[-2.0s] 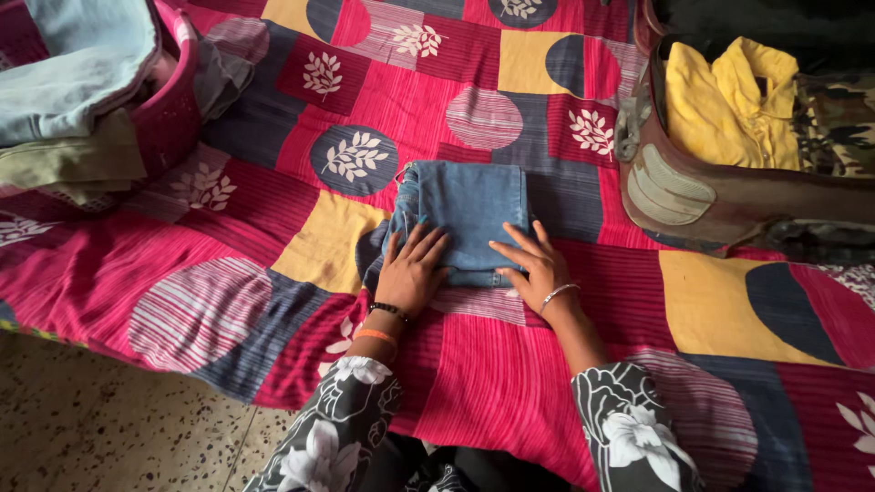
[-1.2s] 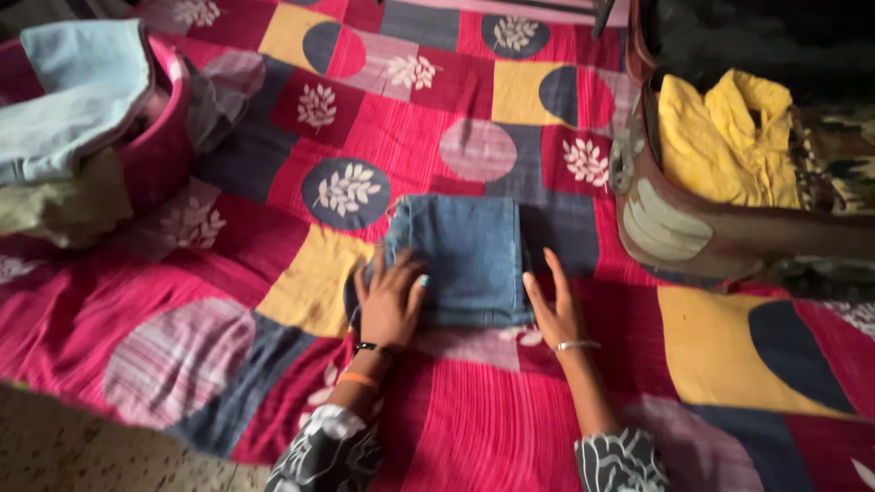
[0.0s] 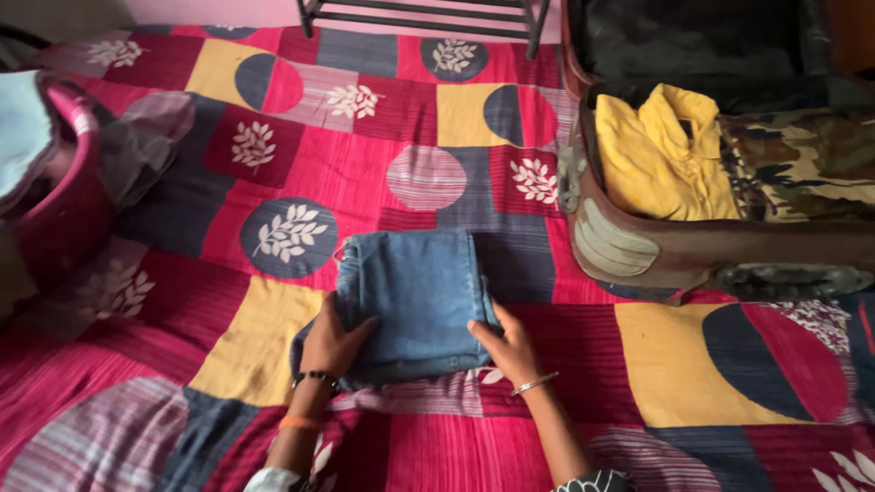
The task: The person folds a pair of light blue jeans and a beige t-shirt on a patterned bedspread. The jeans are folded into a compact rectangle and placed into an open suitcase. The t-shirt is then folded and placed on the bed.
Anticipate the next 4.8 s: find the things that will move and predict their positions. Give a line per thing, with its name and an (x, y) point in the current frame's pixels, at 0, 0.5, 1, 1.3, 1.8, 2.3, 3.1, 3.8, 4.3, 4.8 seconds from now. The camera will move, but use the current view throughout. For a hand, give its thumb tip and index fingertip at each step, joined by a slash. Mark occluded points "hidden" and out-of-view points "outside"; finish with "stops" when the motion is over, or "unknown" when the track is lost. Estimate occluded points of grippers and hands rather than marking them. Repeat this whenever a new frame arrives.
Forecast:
folded medium blue jeans: (410, 303) (541, 181) (647, 156) stops
light blue faded jeans: (19, 130) (19, 130) (19, 130) (19, 130) (19, 130) (19, 130) (19, 130) (19, 130) outside (114, 181)
left hand: (374, 321)/(330, 290) (484, 211)/(442, 164) (631, 198)/(632, 142) (641, 223)/(622, 174) (629, 212)/(622, 182) (583, 263)/(565, 186) (212, 271)/(139, 167) outside outside outside
right hand: (470, 322)/(476, 293) (618, 216)/(620, 188) (693, 188)/(711, 151) (659, 212)/(668, 187) (661, 211)/(670, 190) (577, 222)/(601, 180) (185, 267)/(176, 179) outside outside (26, 116)/(32, 105)

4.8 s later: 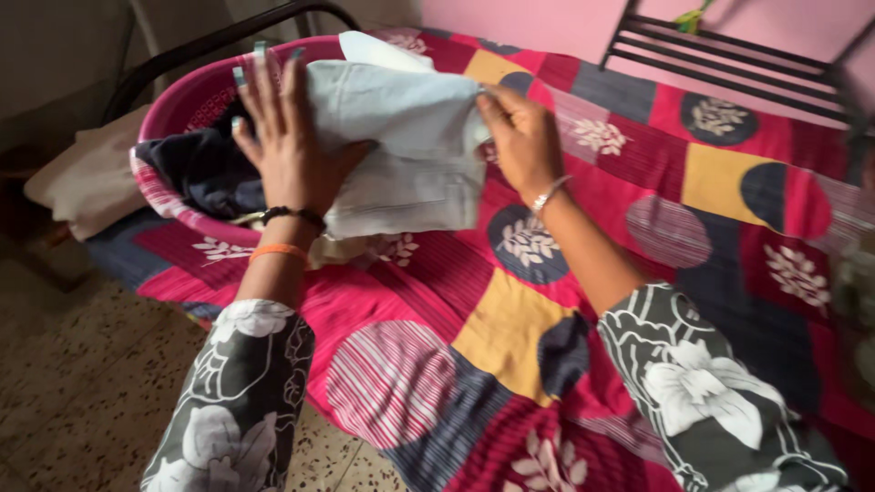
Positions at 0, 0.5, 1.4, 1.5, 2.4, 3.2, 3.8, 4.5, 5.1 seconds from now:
light blue faded jeans: (390, 144) (637, 167) (621, 290) (613, 285) (730, 343) (693, 387) (687, 364) (636, 310) (676, 375)
left hand: (369, 147)/(286, 62) (604, 155)/(579, 53) (532, 258)/(560, 232) (518, 254)/(541, 232) (495, 251)/(496, 239) (508, 315)/(504, 299) (428, 214)/(423, 217) (529, 302)/(534, 271) (486, 317)/(500, 282)
right hand: (479, 97)/(475, 88) (798, 147)/(780, 131) (802, 348)/(811, 335) (713, 344)/(756, 314) outside outside/(857, 459) outside (717, 367)/(730, 338) outside

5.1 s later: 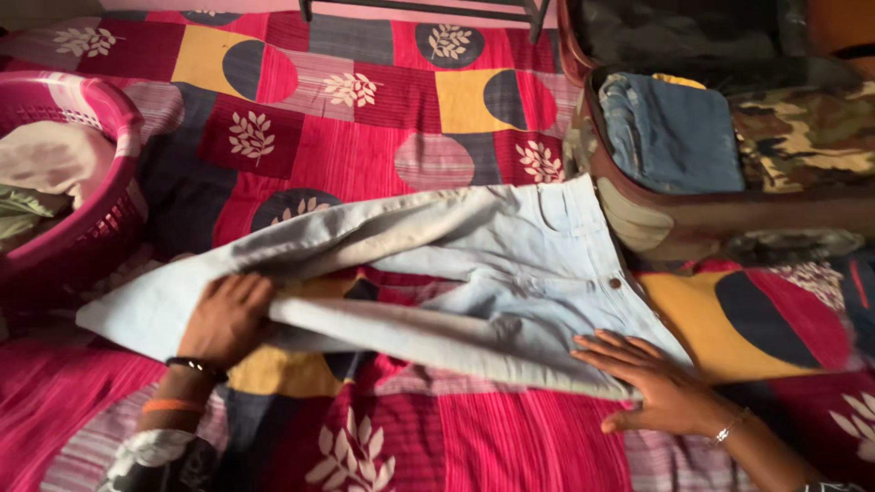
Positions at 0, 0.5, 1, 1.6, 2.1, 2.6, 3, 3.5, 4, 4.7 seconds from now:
light blue faded jeans: (444, 294) (469, 260) (520, 191) (487, 293) (487, 344) (467, 350) (467, 350) (467, 350) (456, 333) (474, 342)
left hand: (276, 323)/(273, 283) (219, 228)/(223, 208) (196, 152)/(186, 113) (147, 305)/(156, 281) (131, 390)/(144, 383) (303, 336)/(299, 295) (319, 364)/(307, 318) (302, 332)/(278, 297) (306, 325)/(287, 293) (362, 235)/(344, 187)
right hand: (606, 405)/(580, 349) (861, 161)/(820, 121) unknown

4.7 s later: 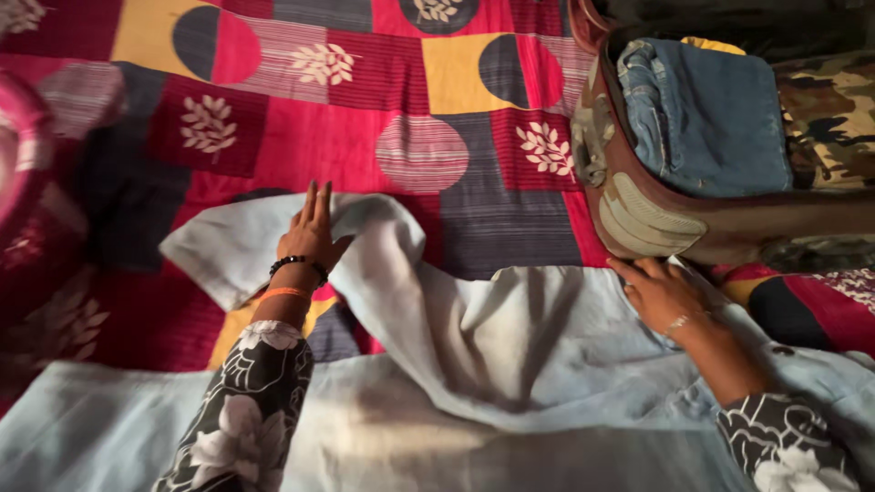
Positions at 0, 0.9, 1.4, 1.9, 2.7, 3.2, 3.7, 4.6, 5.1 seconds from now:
light blue faded jeans: (472, 369) (419, 340) (439, 342) (439, 342) (439, 342) (439, 342) (456, 340) (456, 397) (449, 404)
left hand: (345, 242)/(323, 187) (101, 212)/(100, 210) (275, 266)/(266, 236) (371, 284)/(357, 247) (319, 338)/(307, 295) (307, 345)/(296, 308) (314, 357)/(306, 314) (311, 326)/(307, 309) (359, 332)/(347, 290)
right hand: (627, 291)/(616, 260) (570, 256)/(561, 223) (508, 275)/(506, 242) (481, 252)/(487, 219) (630, 330)/(622, 298) (682, 303)/(680, 284) (695, 285)/(727, 269) (691, 307)/(712, 266) (644, 301)/(668, 272)

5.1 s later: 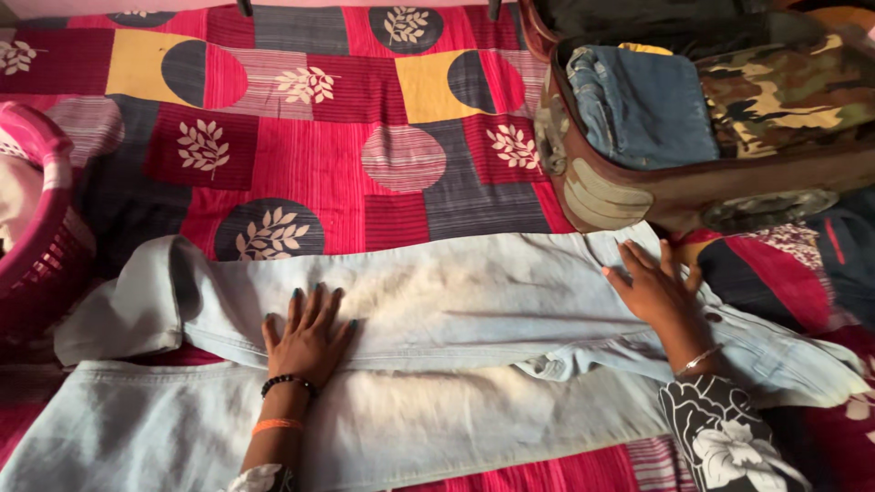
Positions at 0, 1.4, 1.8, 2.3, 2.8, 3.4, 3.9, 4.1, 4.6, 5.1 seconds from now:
light blue faded jeans: (458, 355) (458, 355) (458, 355) (458, 355) (458, 355) (441, 385) (442, 338) (440, 276) (444, 304) (445, 301)
left hand: (352, 324)/(337, 288) (351, 327)/(338, 291) (351, 329)/(337, 295) (321, 366)/(302, 322) outside/(268, 430) outside/(198, 446) (112, 304)/(119, 286) (193, 227)/(187, 208) (330, 308)/(326, 279) (372, 353)/(361, 301)
right hand: (605, 275)/(623, 248) (568, 313)/(571, 275) (568, 311)/(568, 276) (593, 322)/(585, 294) (684, 448)/(665, 400) (816, 420)/(813, 406) (767, 270)/(770, 251) (652, 199)/(649, 180) (612, 281)/(612, 257) (563, 305)/(559, 286)

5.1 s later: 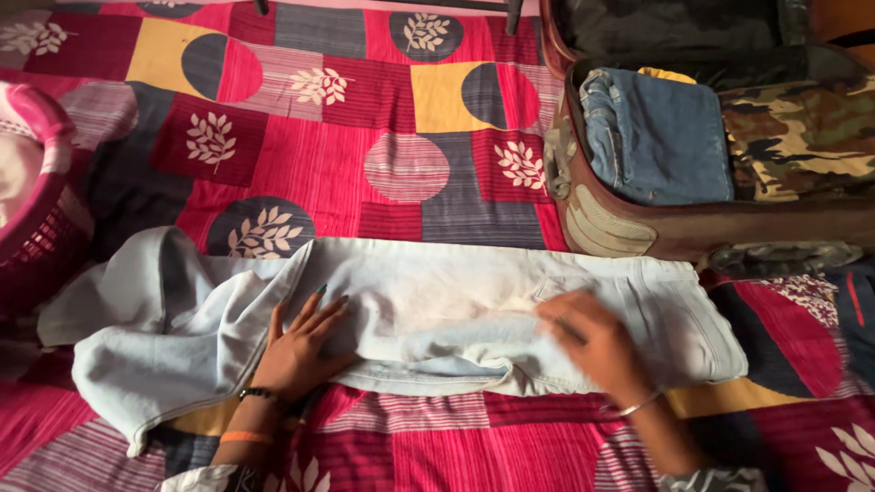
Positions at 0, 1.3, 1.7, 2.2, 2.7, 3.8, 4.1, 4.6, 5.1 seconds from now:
light blue faded jeans: (431, 314) (420, 319) (417, 319) (415, 330) (424, 331) (415, 333) (423, 318) (513, 342) (531, 333)
left hand: (352, 361)/(346, 307) (283, 347)/(294, 307) (256, 316)/(262, 299) (268, 327)/(270, 307) (379, 309)/(358, 273) (378, 311)/(358, 276) (369, 314)/(348, 278) (373, 352)/(381, 326) (251, 329)/(250, 311)
right hand: (544, 330)/(542, 311) (440, 399)/(431, 369) (452, 375)/(444, 361) (441, 411)/(434, 395) (537, 297)/(535, 264) (663, 307)/(678, 308) (699, 303)/(723, 297) (767, 312)/(789, 288) (378, 342)/(364, 294)

